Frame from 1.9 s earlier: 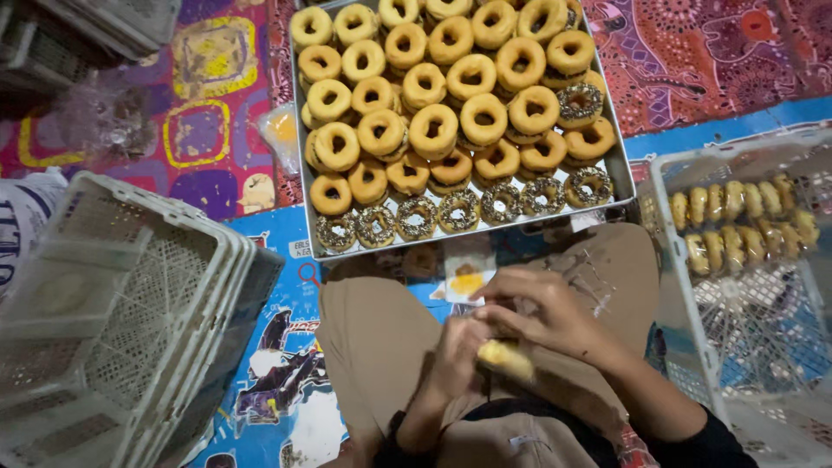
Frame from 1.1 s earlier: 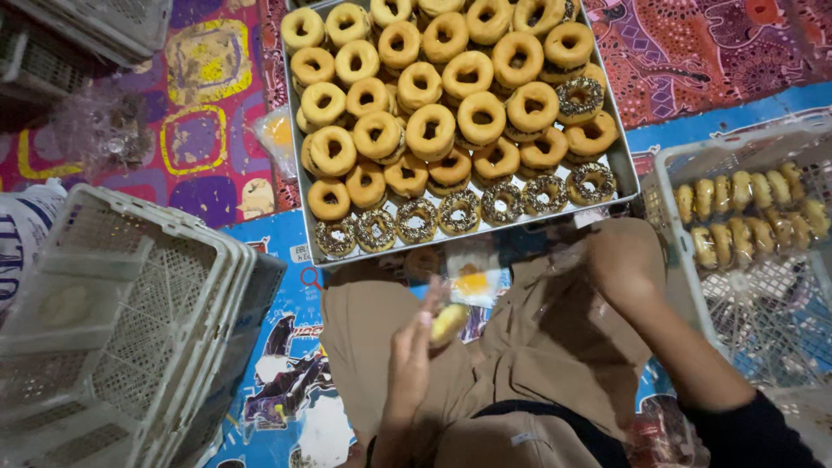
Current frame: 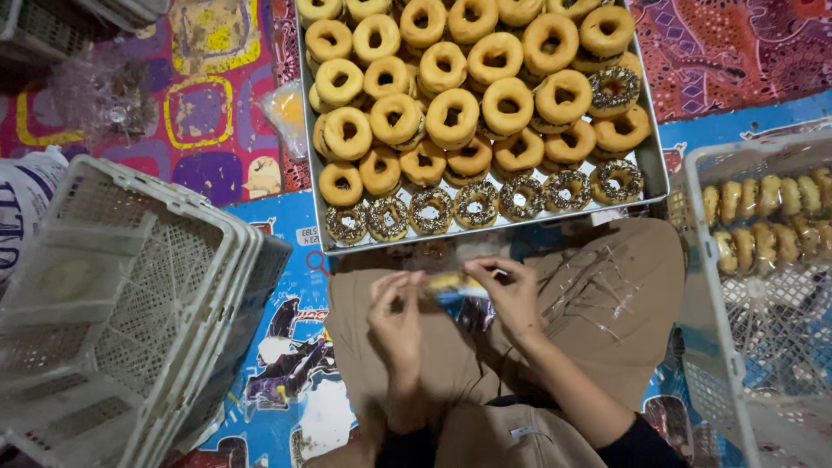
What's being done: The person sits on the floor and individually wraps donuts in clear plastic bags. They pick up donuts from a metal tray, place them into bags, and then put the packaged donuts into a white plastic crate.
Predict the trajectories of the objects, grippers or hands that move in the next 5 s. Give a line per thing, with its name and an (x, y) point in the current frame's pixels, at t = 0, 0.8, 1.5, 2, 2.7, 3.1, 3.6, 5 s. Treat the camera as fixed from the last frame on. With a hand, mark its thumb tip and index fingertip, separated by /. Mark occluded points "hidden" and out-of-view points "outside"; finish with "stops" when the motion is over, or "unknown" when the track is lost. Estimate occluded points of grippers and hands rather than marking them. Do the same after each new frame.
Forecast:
donut wrapped in clear plastic: (447, 282) (437, 270) (429, 260) (429, 260) (429, 260) (429, 260) (429, 260) hidden
chocolate sprinkle donut: (563, 96) (563, 96) (563, 96) (548, 101) (418, 263) (465, 294) (485, 373) (393, 293)
clear bag with yellow logo: hidden hidden (505, 269) (403, 264) (399, 248) (467, 280) (484, 362) (397, 295)
left hand: (416, 286)/(415, 279) (423, 262)/(417, 248) (500, 319)/(475, 278) (377, 262)/(388, 249) (393, 267)/(407, 229) (412, 275)/(383, 261) (468, 339)/(474, 340) (373, 313)/(375, 308)
right hand: (471, 274)/(469, 272) (472, 242)/(471, 240) (503, 325)/(503, 275) (530, 122)/(572, 82) (435, 294)/(442, 253) (452, 328)/(450, 318) (478, 352)/(459, 326) (426, 304)/(428, 307)

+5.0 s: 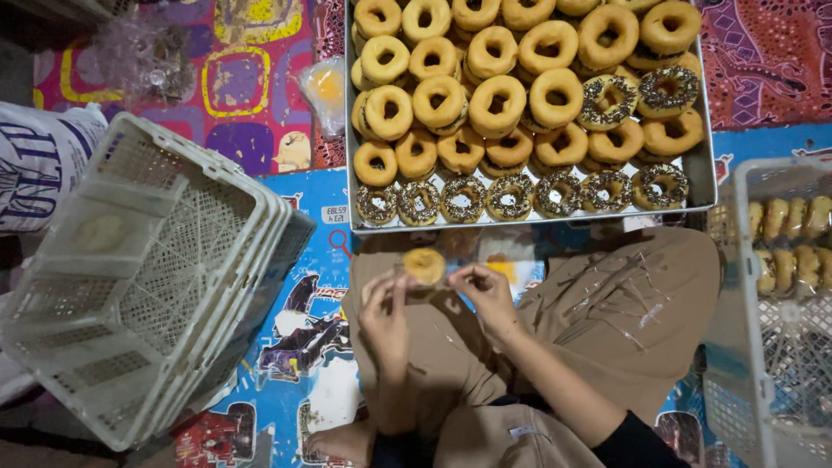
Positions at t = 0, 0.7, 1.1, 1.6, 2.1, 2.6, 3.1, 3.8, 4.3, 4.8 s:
chocolate sprinkle donut: (422, 266) hidden hidden (501, 271) (792, 307) (805, 307) (776, 321) stops
clear bag with yellow logo: (424, 270) hidden hidden (495, 271) (786, 306) (802, 307) (776, 321) stops
left hand: (401, 284)/(403, 280) (478, 231)/(467, 224) (458, 239)/(464, 248) (514, 271)/(499, 235) (491, 278)/(494, 260) (373, 248)/(368, 243) (551, 272)/(534, 253) (564, 360)/(574, 342) (374, 407)/(364, 385) (331, 395)/(304, 378)
right hand: (453, 282)/(455, 286) (478, 241)/(492, 236) (463, 242)/(475, 250) (510, 281)/(523, 243) (787, 318)/outside outside (738, 296)/(725, 287) (640, 286)/(631, 276) (517, 254)/(525, 247) (496, 236)/(499, 223)

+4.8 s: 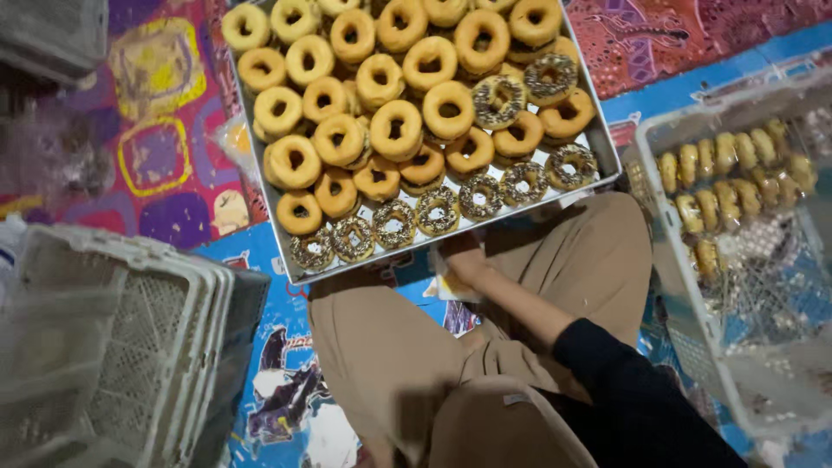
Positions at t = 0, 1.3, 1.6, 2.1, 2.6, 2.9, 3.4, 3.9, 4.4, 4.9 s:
chocolate sprinkle donut: (449, 109) (424, 106) (407, 171) (381, 269) (466, 362) (468, 388) (442, 367) (420, 310) (409, 340) (382, 325)
clear bag with yellow logo: (454, 278) (312, 264) (318, 242) (366, 277) (459, 357) (466, 384) (440, 362) (416, 310) (410, 340) (384, 329)
left hand: (309, 445)/(279, 436) (284, 267)/(294, 252) (289, 248)/(306, 229) (357, 282)/(366, 229) (420, 302)/(428, 271) (461, 354)/(476, 347) (426, 343)/(448, 346) (395, 351)/(349, 314) (373, 308)/(373, 311) (370, 341)/(353, 340)
right hand: (435, 244)/(434, 231) (396, 107)/(444, 86) (409, 195)/(425, 146) (415, 298)/(415, 259) (447, 339)/(436, 326) (468, 373)/(431, 352) (476, 298)/(467, 281) (408, 338)/(404, 268) (408, 281)/(410, 285) (415, 317)/(421, 324)

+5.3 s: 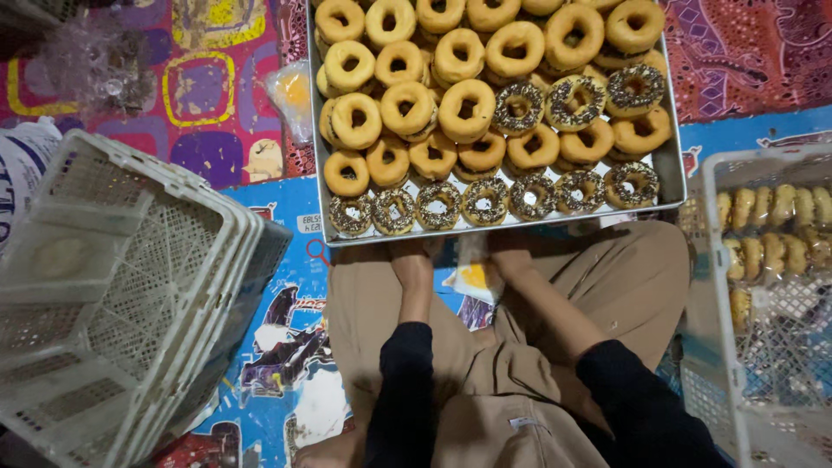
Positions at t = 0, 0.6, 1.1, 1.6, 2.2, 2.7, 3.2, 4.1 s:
chocolate sprinkle donut: (467, 108) (467, 108) (462, 106) (479, 291) (472, 309) (502, 390) (423, 337) (435, 335)
clear bag with yellow logo: (474, 270) (519, 256) (364, 261) (397, 246) (473, 302) (501, 389) (424, 335) (436, 330)
left hand: (417, 235)/(412, 228) (521, 326)/(516, 284) (336, 254)/(348, 246) (371, 237)/(398, 215) (431, 280)/(431, 244) (487, 355)/(491, 355) (411, 313)/(424, 281) (419, 311)/(435, 278)
right hand: (489, 244)/(489, 230) (505, 305)/(508, 256) (470, 108)/(444, 86) (488, 311)/(505, 257) (478, 352)/(466, 338) (509, 383)/(478, 351) (568, 287)/(572, 274) (582, 284)/(581, 280)

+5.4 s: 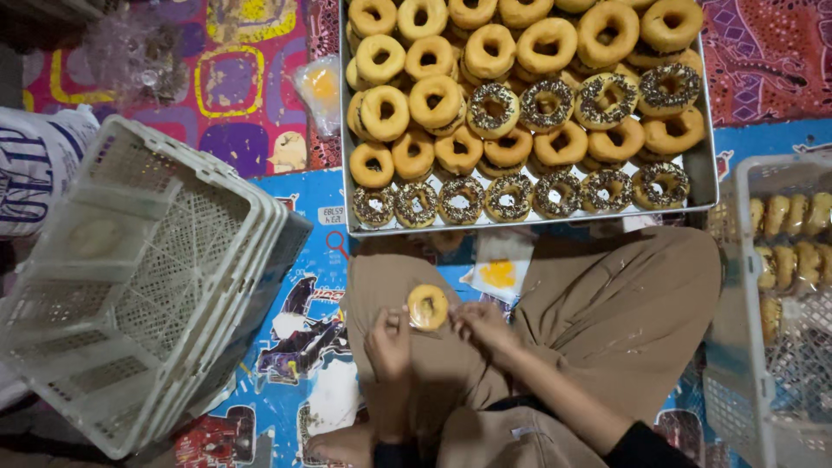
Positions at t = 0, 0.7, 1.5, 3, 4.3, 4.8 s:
chocolate sprinkle donut: (426, 308) (438, 284) (455, 249) stops
chocolate sprinkle donut: (434, 101) (434, 101) (434, 101) (472, 253) hidden (461, 334)
clear bag with yellow logo: (428, 311) (439, 285) (455, 249) stops
clear bag with yellow logo: hidden (488, 268) (524, 259) (458, 248) hidden (460, 327)
left hand: (405, 305)/(397, 315) (459, 253)/(451, 256) (543, 300)/(552, 282) (426, 253)/(443, 211) (510, 346)/(496, 349) (442, 304)/(452, 268)
right hand: (457, 310)/(455, 319) (507, 257)/(507, 255) (539, 309)/(533, 295) (474, 287)/(492, 245) (531, 352)/(510, 322) (655, 273)/(655, 269)

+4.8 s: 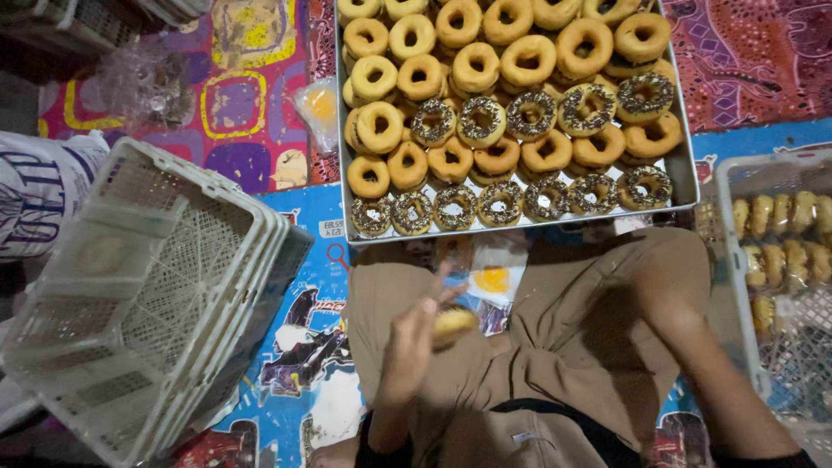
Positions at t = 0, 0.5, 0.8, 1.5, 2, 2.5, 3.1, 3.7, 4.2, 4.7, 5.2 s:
chocolate sprinkle donut: (451, 325) (471, 306) (464, 343) (431, 298) (570, 298) (779, 298) (826, 276) outside stops
clear bag with yellow logo: (451, 320) (470, 311) (465, 344) (433, 304) (568, 301) (776, 298) (826, 276) outside stops
clear bag with yellow logo: (491, 278) (491, 278) (491, 278) (491, 278) (491, 278) (491, 278) (491, 278) (491, 271) (488, 255) (488, 269) (389, 265)
left hand: (433, 298)/(442, 264) (429, 293)/(408, 268) (435, 292)/(449, 299) (415, 304)/(407, 311) (450, 238)/(442, 233) (546, 317)/(548, 286) (486, 285)/(491, 274) (493, 285)/(471, 265) (486, 256)/(462, 251) (513, 277)/(515, 277) (364, 249)/(380, 243)
right hand: (645, 267)/(645, 263) (465, 319)/(479, 248) (470, 284)/(464, 286) (458, 296)/(458, 295) (457, 250)/(461, 250) (752, 314)/(823, 281) (797, 262)/outside (506, 251)/(515, 234) (506, 269)/(500, 261) (526, 301)/(518, 289) (409, 319)/(393, 276)

